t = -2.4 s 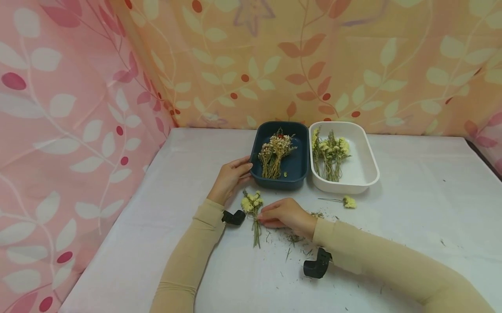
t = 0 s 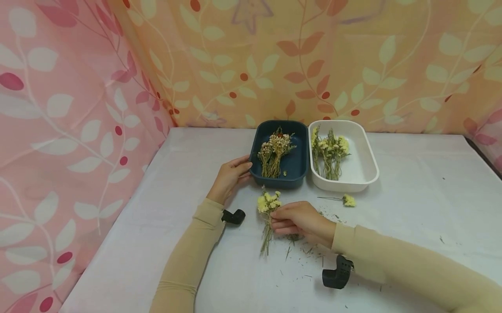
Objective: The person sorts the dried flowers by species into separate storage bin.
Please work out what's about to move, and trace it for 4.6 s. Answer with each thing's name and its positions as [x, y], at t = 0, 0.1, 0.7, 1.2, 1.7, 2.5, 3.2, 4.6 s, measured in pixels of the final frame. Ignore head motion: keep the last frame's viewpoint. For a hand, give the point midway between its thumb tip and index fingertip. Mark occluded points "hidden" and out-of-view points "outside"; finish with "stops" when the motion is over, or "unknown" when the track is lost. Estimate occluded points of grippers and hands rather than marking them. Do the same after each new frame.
bunch of yellow dried flowers: [268, 212] [274, 210] [303, 194] [327, 169] [338, 153] [338, 146] [336, 152] [342, 155]
right hand: [271, 217] [277, 216] [307, 201] [330, 176] [343, 160] [342, 149] [339, 155] [353, 190]

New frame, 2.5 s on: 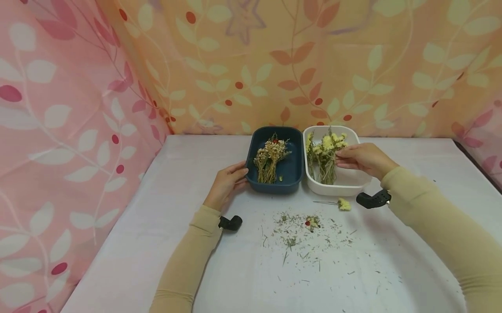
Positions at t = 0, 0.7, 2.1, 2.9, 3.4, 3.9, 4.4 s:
bunch of yellow dried flowers: [332, 150] [330, 156] [336, 160] stops
single yellow dried flower stem: [343, 204] [343, 204] [343, 204] [343, 204] [341, 205] [338, 210] [339, 174]
right hand: [336, 154] [333, 160] [347, 193] [348, 202] [344, 204] [343, 211] [344, 175]

